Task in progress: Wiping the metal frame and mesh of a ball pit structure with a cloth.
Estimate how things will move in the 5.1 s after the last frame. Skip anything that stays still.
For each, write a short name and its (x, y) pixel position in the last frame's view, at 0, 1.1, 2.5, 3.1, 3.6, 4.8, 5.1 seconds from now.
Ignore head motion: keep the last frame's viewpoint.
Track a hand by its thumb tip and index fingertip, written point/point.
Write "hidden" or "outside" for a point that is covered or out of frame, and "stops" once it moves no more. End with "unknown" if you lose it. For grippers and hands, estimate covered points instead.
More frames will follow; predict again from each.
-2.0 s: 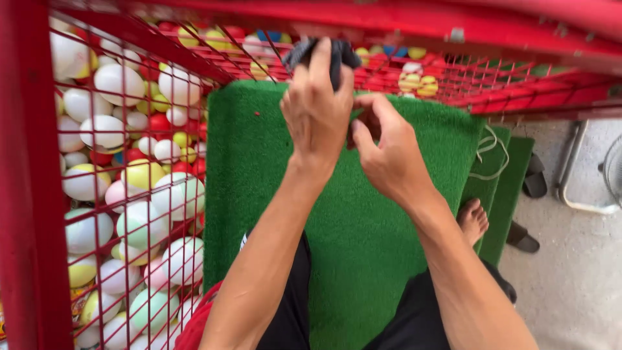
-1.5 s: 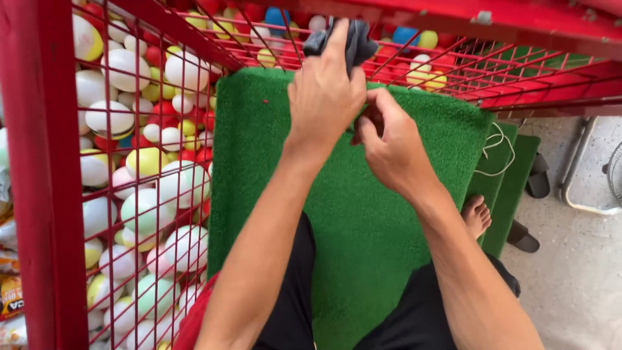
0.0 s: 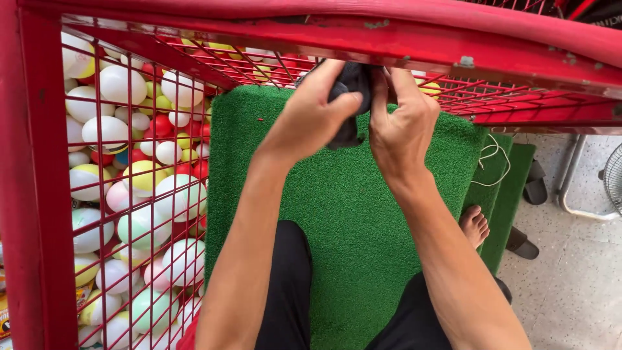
dark gray cloth: (350, 97) (342, 122) (326, 110) (348, 96) (339, 183) (363, 93) (371, 82)
left hand: (359, 100)/(366, 57) (313, 185)/(311, 175) (293, 141)/(302, 164) (325, 136)/(324, 143) (354, 293)/(339, 297) (377, 119)/(377, 104) (365, 84)/(372, 74)
right hand: (379, 77)/(378, 58) (384, 87)/(385, 101) (333, 270)/(341, 263) (325, 232)/(337, 228) (368, 128)/(372, 114) (391, 161)/(392, 136) (393, 155)/(392, 134)

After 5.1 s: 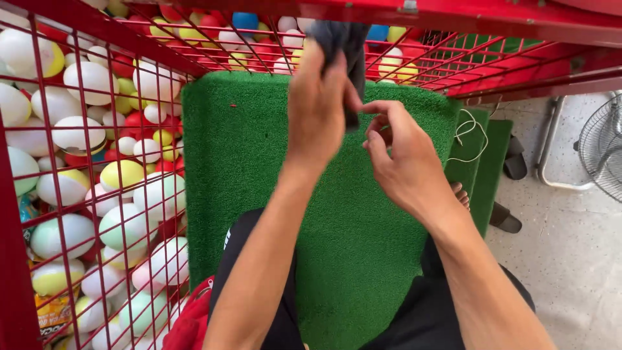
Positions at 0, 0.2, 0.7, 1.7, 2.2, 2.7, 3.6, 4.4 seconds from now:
dark gray cloth: (342, 53) (340, 45) (369, 42) (352, 50) (349, 57) (337, 80) (358, 72) (334, 60)
left hand: (336, 55)/(344, 45) (333, 55)/(346, 40) (362, 45)/(372, 38) (349, 79)/(369, 45) (353, 86)/(333, 67) (327, 125)/(326, 117) (323, 164)/(321, 155) (317, 107)/(314, 110)
right hand: (370, 130)/(369, 109) (366, 133)/(361, 113) (378, 72)/(390, 55) (372, 52)/(391, 41) (356, 112)/(360, 103) (365, 81)/(385, 62) (387, 114)/(389, 115) (360, 145)/(362, 138)

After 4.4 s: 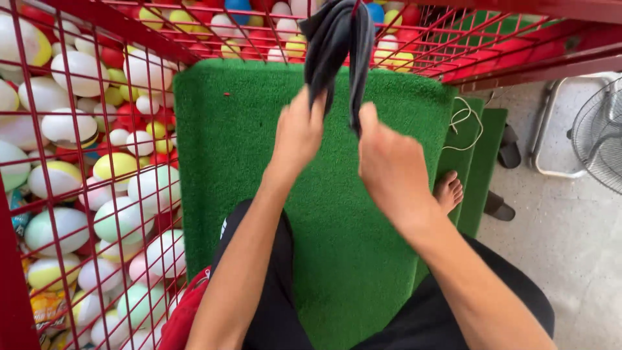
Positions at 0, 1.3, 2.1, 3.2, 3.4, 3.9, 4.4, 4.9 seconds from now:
dark gray cloth: (340, 44) (325, 208) (381, 68) (350, 46) (367, 48) (381, 37) (382, 46) (380, 47)
left hand: (321, 94)/(318, 97) (324, 235)/(328, 217) (369, 88)/(381, 63) (371, 67)/(376, 53) (380, 61)/(387, 40) (385, 58)/(401, 40) (385, 51)/(396, 38) (343, 88)/(304, 62)
right hand: (366, 133)/(368, 125) (359, 147)/(351, 102) (387, 207)/(376, 189) (369, 198)/(356, 179) (367, 191)/(356, 176) (411, 64)/(416, 33) (443, 28)/(419, 26) (456, 51)/(443, 46)

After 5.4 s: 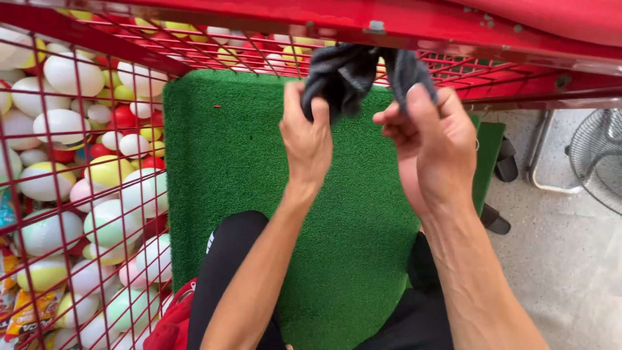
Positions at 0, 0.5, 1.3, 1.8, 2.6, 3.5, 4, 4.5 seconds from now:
dark gray cloth: (360, 73) (371, 97) (386, 115) (368, 90) (349, 208) (371, 55) (377, 64) (381, 54)
left hand: (318, 98)/(313, 97) (360, 69)/(351, 52) (360, 119)/(355, 101) (336, 97)/(331, 83) (346, 178)/(345, 154) (374, 113)/(382, 46) (368, 109)/(386, 64) (388, 69)/(381, 39)
right hand: (420, 93)/(414, 104) (375, 198)/(375, 207) (390, 198)/(395, 201) (367, 163)/(371, 158) (365, 173)/(355, 150) (394, 160)/(386, 143) (399, 174)/(390, 157) (403, 174)/(387, 156)

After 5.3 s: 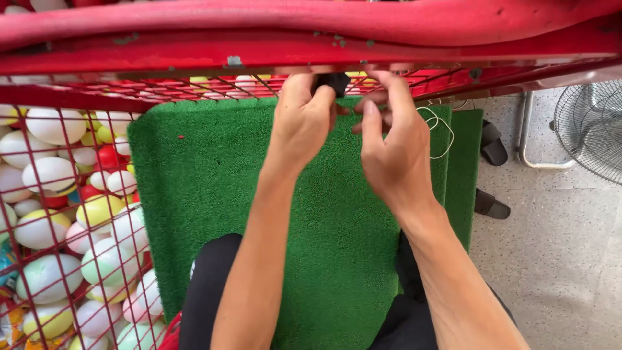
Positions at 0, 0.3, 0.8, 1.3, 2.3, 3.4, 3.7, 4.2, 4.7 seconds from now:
dark gray cloth: (331, 83) (336, 89) (300, 96) (332, 143) (334, 103) (332, 127) (338, 135) (334, 148) (327, 121)
left hand: (328, 84)/(341, 78) (326, 96)/(342, 67) (333, 120)/(323, 83) (325, 126)/(320, 122) (296, 128)/(296, 133) (309, 189)/(313, 181) (318, 101)/(318, 100) (316, 115)/(319, 111) (305, 138)/(303, 125)
right hand: (369, 103)/(370, 75) (363, 77)/(376, 60) (351, 84)/(368, 70) (363, 122)/(375, 109) (356, 117)/(354, 136) (357, 182)/(363, 184) (339, 248)/(337, 260) (352, 286)/(346, 313) (333, 230)/(335, 235)

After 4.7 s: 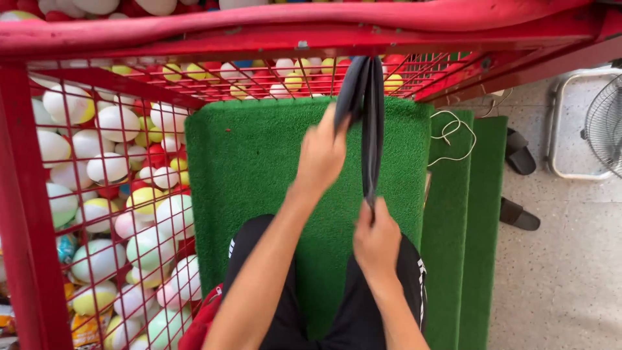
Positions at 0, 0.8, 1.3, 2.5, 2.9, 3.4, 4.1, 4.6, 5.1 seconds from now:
dark gray cloth: (365, 102) (347, 131) (388, 64) (389, 62) (406, 70) (405, 97) (413, 107) (413, 89) (401, 80)
left hand: (345, 117)/(343, 106) (354, 169)/(354, 149) (385, 74)/(378, 62) (409, 73)/(402, 48) (402, 92)/(393, 66) (370, 104)/(361, 86) (378, 193)/(371, 173) (379, 147)/(369, 130) (368, 129)/(355, 116)
right hand: (365, 202)/(365, 208) (379, 125)/(375, 124) (401, 71)/(402, 67) (434, 52)/(431, 67) (428, 70)/(440, 78) (405, 177)/(402, 183) (434, 142)/(418, 162) (405, 157)/(404, 173) (404, 147)/(395, 166)

